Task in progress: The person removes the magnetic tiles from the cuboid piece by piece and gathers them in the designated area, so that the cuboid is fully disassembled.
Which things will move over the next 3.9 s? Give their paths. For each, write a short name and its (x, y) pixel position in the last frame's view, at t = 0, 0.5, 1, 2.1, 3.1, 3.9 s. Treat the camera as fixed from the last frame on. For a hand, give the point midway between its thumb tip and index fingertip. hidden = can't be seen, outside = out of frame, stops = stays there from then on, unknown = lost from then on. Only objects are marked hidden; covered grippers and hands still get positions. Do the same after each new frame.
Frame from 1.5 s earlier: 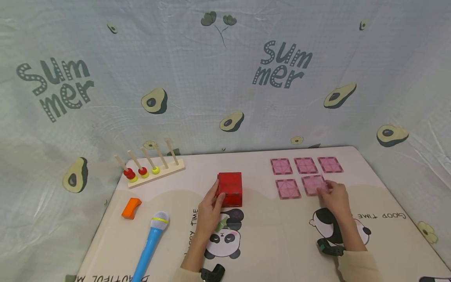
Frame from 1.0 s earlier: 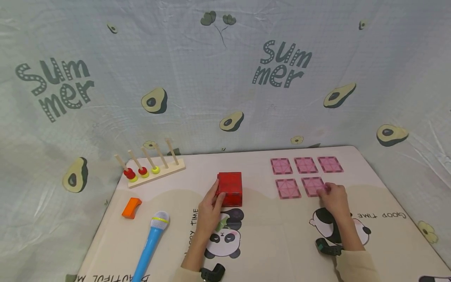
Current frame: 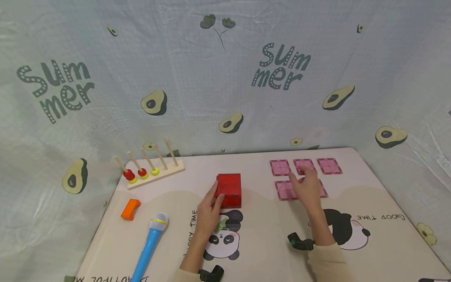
right hand: (291, 171) (272, 170) (250, 174) (235, 182) (235, 181) (234, 186)

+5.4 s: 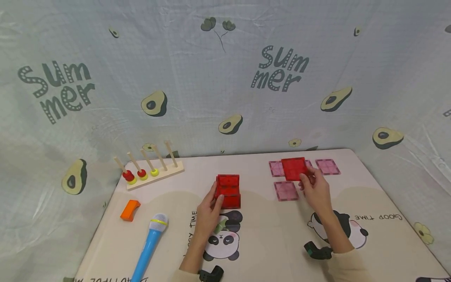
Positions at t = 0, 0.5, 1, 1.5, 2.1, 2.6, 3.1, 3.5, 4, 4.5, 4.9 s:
red square magnetic tile: (295, 168) (331, 172) (337, 181) (337, 185) stops
right hand: (300, 172) (337, 174) (345, 181) (345, 186) (342, 184) (320, 171) (289, 171) (261, 178) (238, 189) (232, 198) (231, 202)

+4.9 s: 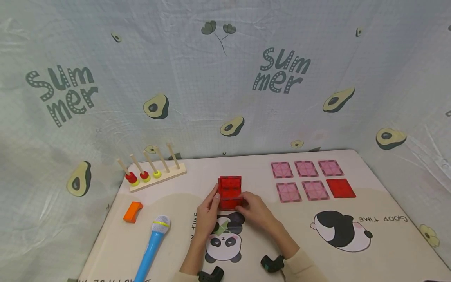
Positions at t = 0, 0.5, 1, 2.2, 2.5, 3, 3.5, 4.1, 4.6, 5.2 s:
red square magnetic tile: (230, 204) (232, 205) (234, 206) (273, 205) (285, 209) (295, 215) (297, 218) stops
right hand: (233, 204) (234, 207) (235, 208) (278, 201) (289, 204) (298, 211) (302, 215) (300, 209) (290, 196) (269, 185)

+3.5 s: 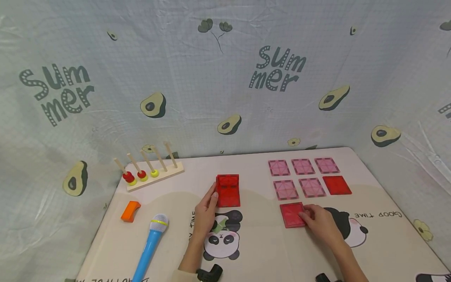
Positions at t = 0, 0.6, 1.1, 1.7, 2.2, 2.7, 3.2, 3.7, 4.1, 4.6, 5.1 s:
red square magnetic tile: (228, 181) (228, 181) (228, 181) (228, 181) (228, 181) (228, 181) (228, 180) (228, 180) (232, 175) (235, 172) (245, 172)
right hand: (298, 212) (297, 206) (287, 193) (266, 183) (248, 180) (236, 179) (233, 178) (234, 180) (235, 178) (238, 174) (248, 173)

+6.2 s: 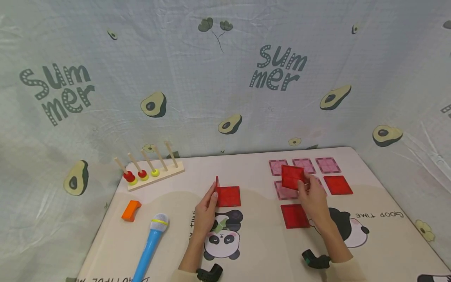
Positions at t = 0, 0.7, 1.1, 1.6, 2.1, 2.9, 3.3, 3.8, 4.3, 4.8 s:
red square magnetic tile: (293, 178) (316, 193) (324, 207) (324, 212) stops
right hand: (298, 179) (324, 192) (333, 204) (329, 210) (329, 213) (312, 194) (290, 184) (264, 180) (243, 183) (233, 191)

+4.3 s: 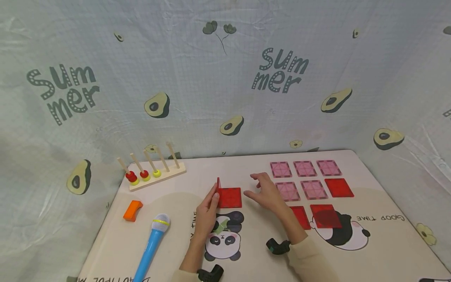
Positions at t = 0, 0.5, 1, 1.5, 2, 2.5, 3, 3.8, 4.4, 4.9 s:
red square magnetic tile: (230, 197) (230, 197) (230, 197) (231, 199) (235, 195) (238, 195) (240, 194) (271, 186) (323, 193) (350, 206)
red square magnetic tile: (218, 188) (219, 188) (218, 188) (219, 192) (217, 193) (217, 195) stops
left hand: (214, 189) (214, 189) (214, 189) (212, 191) (208, 191) (208, 194) (207, 194) (208, 195) stops
right hand: (245, 184) (234, 192) (231, 197) (233, 199) (236, 194) (239, 191) (241, 190) (274, 184) (331, 192) (359, 206)

